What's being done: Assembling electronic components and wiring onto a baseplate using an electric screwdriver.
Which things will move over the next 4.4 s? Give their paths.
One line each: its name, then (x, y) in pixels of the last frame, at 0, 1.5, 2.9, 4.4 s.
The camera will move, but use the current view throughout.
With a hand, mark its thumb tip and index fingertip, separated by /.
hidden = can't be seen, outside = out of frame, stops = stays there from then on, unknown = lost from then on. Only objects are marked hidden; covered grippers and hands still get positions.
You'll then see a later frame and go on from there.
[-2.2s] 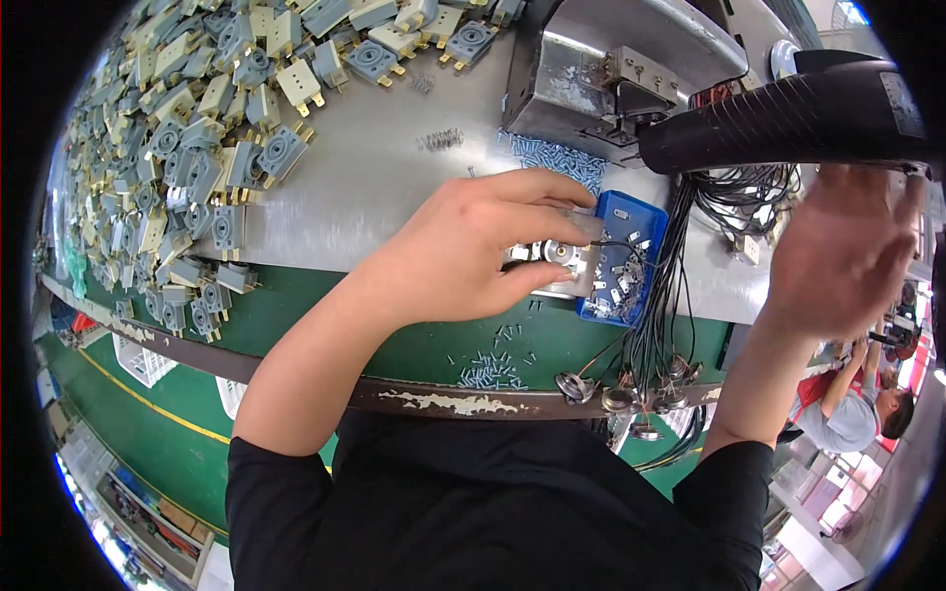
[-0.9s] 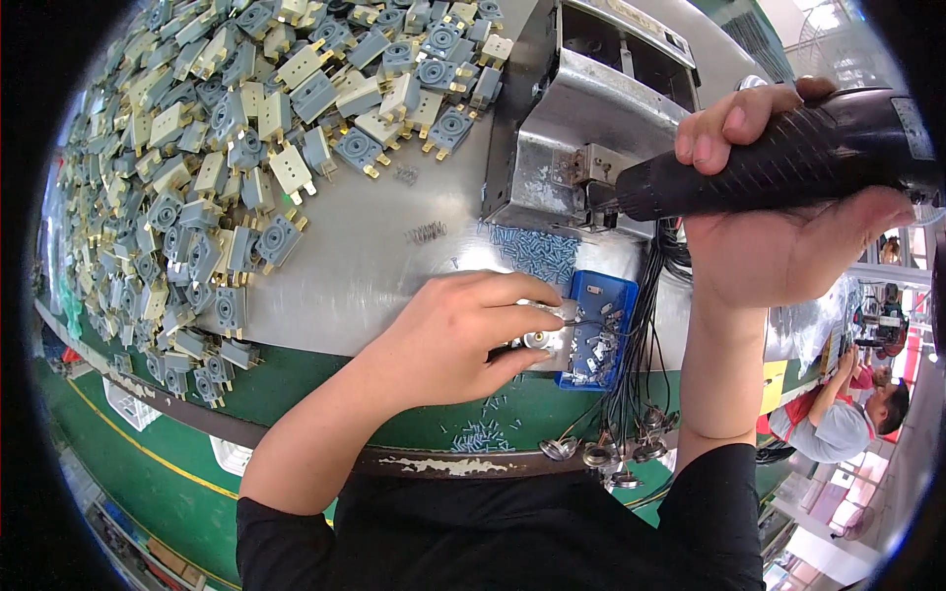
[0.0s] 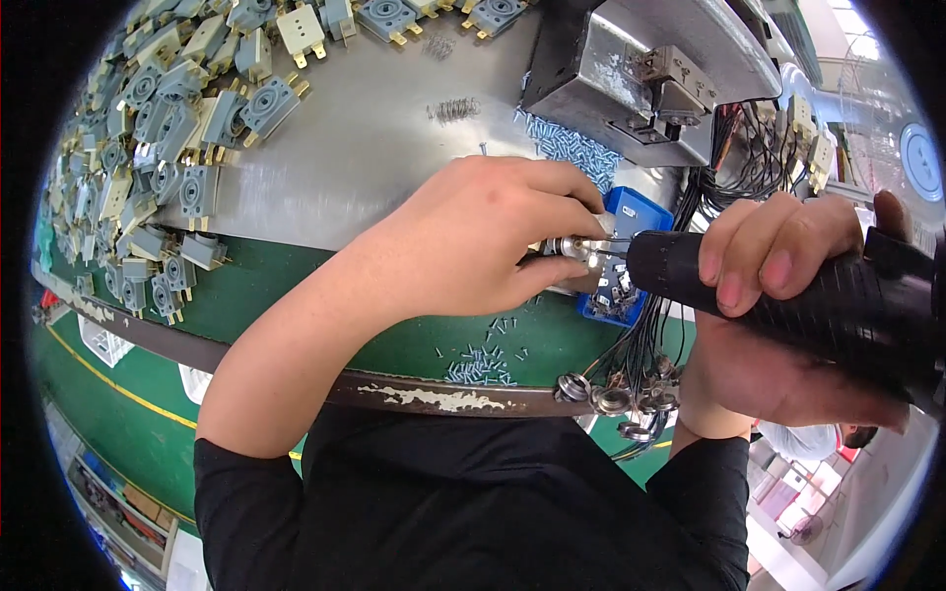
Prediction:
black electric screwdriver: (791, 288) (851, 125) (788, 236) (778, 245)

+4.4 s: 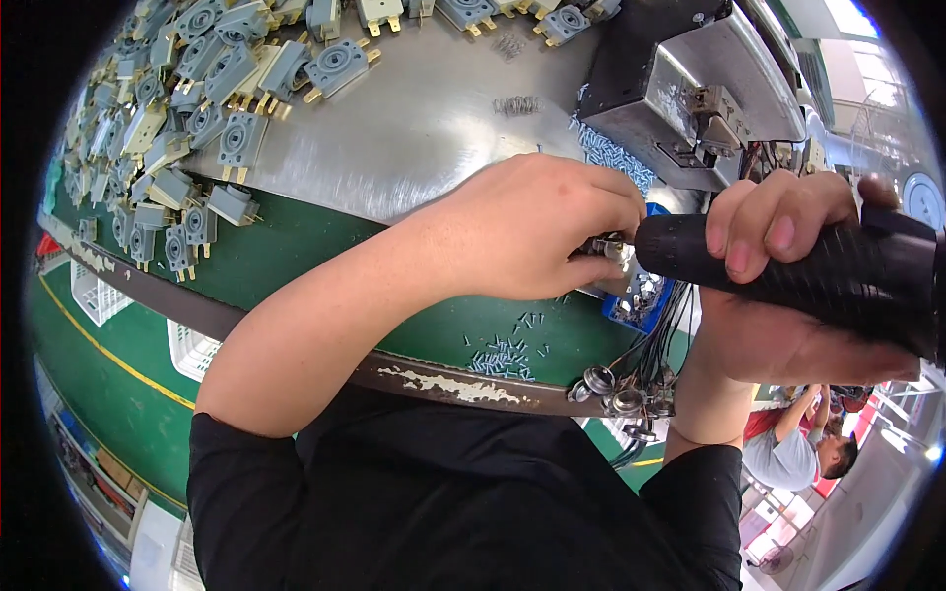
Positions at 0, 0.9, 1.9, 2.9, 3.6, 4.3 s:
black electric screwdriver: (798, 266) (839, 294) (857, 183) stops
thermostat switch with metal capsule and wire: (606, 248) (617, 248) (628, 270) (832, 218) (843, 223) (843, 223)
left hand: (602, 270)/(619, 234) (600, 269)/(630, 234) (594, 267)/(609, 224) (597, 378)/(626, 282) (613, 375)/(611, 294) (627, 331)/(626, 260)
right hand: (900, 425)/(871, 142) (911, 400)/(896, 153) (612, 296)/(642, 242) (824, 219)/(815, 230) (677, 270)/(675, 286) (738, 296)/(730, 299)

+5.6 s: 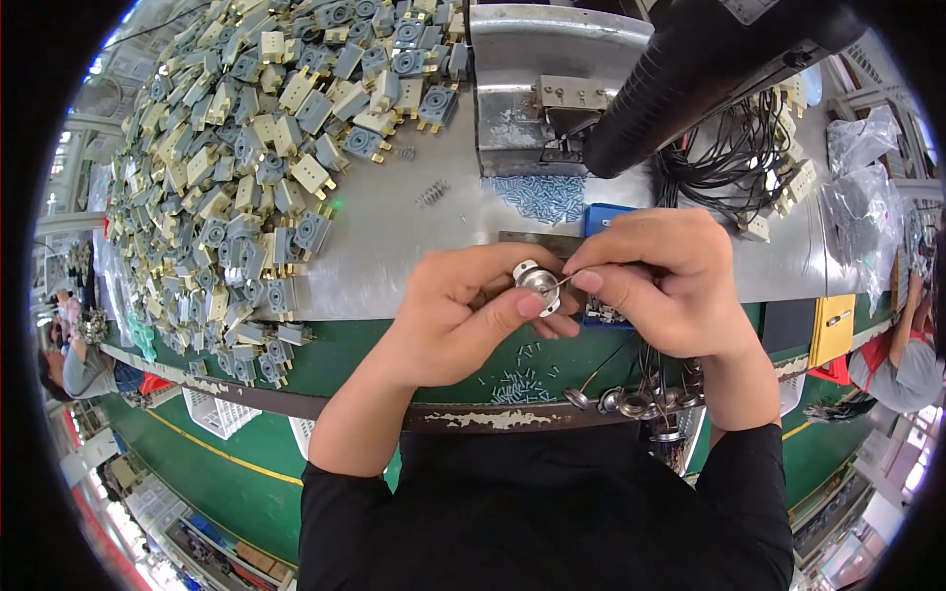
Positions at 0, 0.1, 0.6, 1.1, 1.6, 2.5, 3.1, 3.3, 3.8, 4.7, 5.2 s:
round metal capsule with black wire: (537, 288) (543, 294) (553, 303) (554, 313) (528, 254) (667, 272) (620, 243) (617, 231) (665, 192) (722, 237) (670, 282)
gray switch block with brass terminals: (310, 230) (310, 230) (310, 230) (310, 230) (310, 230) (317, 232) (404, 286) (435, 307) (536, 273) (545, 275) (545, 275)
left hand: (539, 288)/(556, 272) (545, 302)/(561, 270) (550, 328)/(557, 301) (554, 331)/(574, 299) (539, 258)/(542, 233) (331, 248)/(299, 236) (405, 306)/(377, 269) (433, 325)/(409, 290) (528, 293)/(533, 270) (527, 220)/(530, 202) (481, 211)/(495, 200)
right hand: (582, 277)/(578, 269) (583, 282)/(579, 275) (559, 318)/(591, 301) (573, 299)/(575, 272) (591, 288)/(545, 236) (645, 285)/(641, 256) (624, 273)/(625, 258) (634, 252)/(637, 232) (636, 255)/(633, 242) (668, 258)/(646, 249) (689, 310)/(667, 304)

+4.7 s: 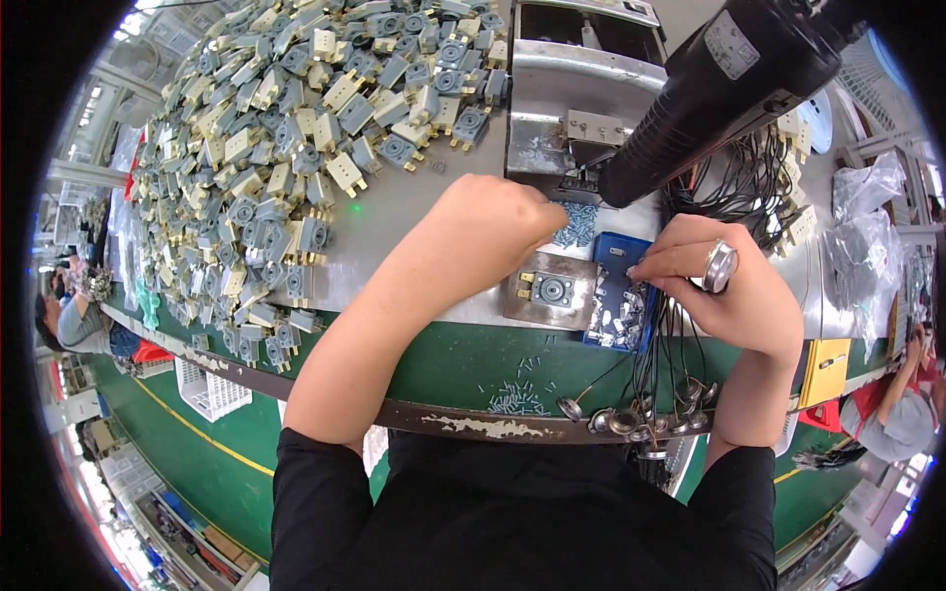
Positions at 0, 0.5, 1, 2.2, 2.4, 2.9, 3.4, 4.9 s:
round metal capsule with black wire: (718, 267) (668, 304) (657, 237) (552, 283) stops
left hand: (541, 239)/(546, 223) (502, 224)/(515, 216) (548, 303)/(559, 279) (545, 304)/(557, 261) (548, 304)/(558, 267) (551, 312)/(565, 275) stops
right hand: (668, 285)/(649, 275) (683, 331)/(663, 325) (675, 286)/(671, 292) (604, 293)/(596, 277) (602, 298)/(591, 284) (603, 302)/(596, 289) (606, 285)/(595, 274) (588, 283)/(589, 265)

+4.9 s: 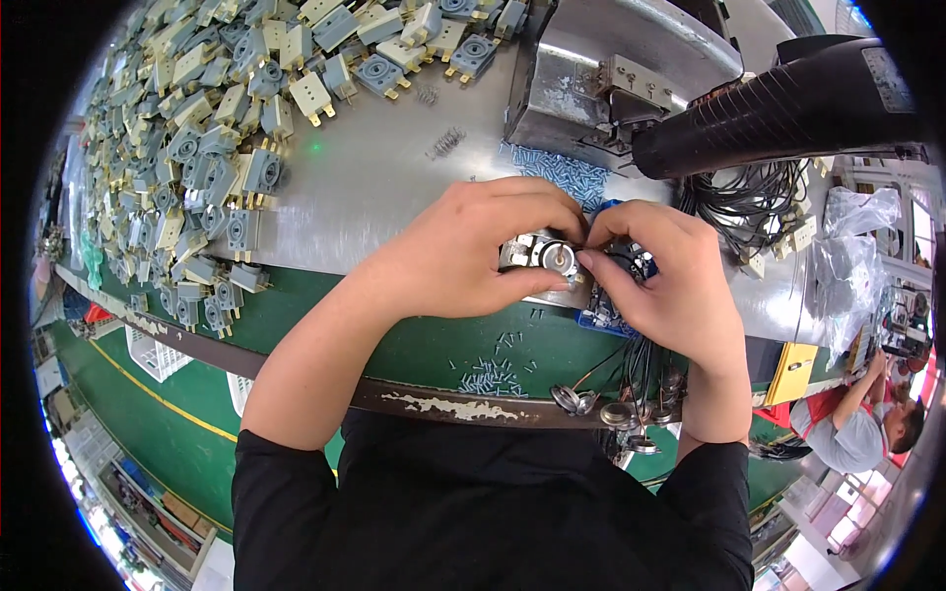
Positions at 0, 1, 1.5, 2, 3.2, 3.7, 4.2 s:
black electric screwdriver: (776, 115) (776, 115) (776, 115) (795, 101) (817, 56) (827, 93) (799, 137)
right hand: (594, 258)/(601, 237) (591, 253)/(587, 242) (596, 253)/(610, 230) (875, 134)/(788, 26) unknown

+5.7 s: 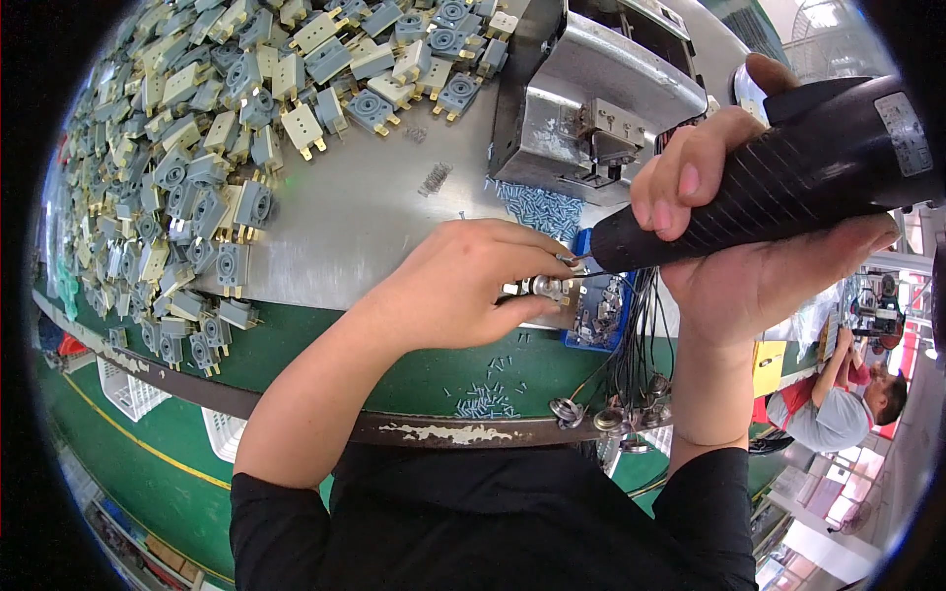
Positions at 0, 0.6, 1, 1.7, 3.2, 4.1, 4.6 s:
black electric screwdriver: (776, 180) (750, 204) (736, 206) (733, 284) (746, 283) (763, 192) (751, 224)
right hand: (908, 249)/(707, 41) (894, 261)/(676, 72) (886, 310)/(662, 69) (862, 369)/(713, 98) (871, 405)/(759, 104) (892, 324)/(732, 58) (904, 312)/(691, 54)

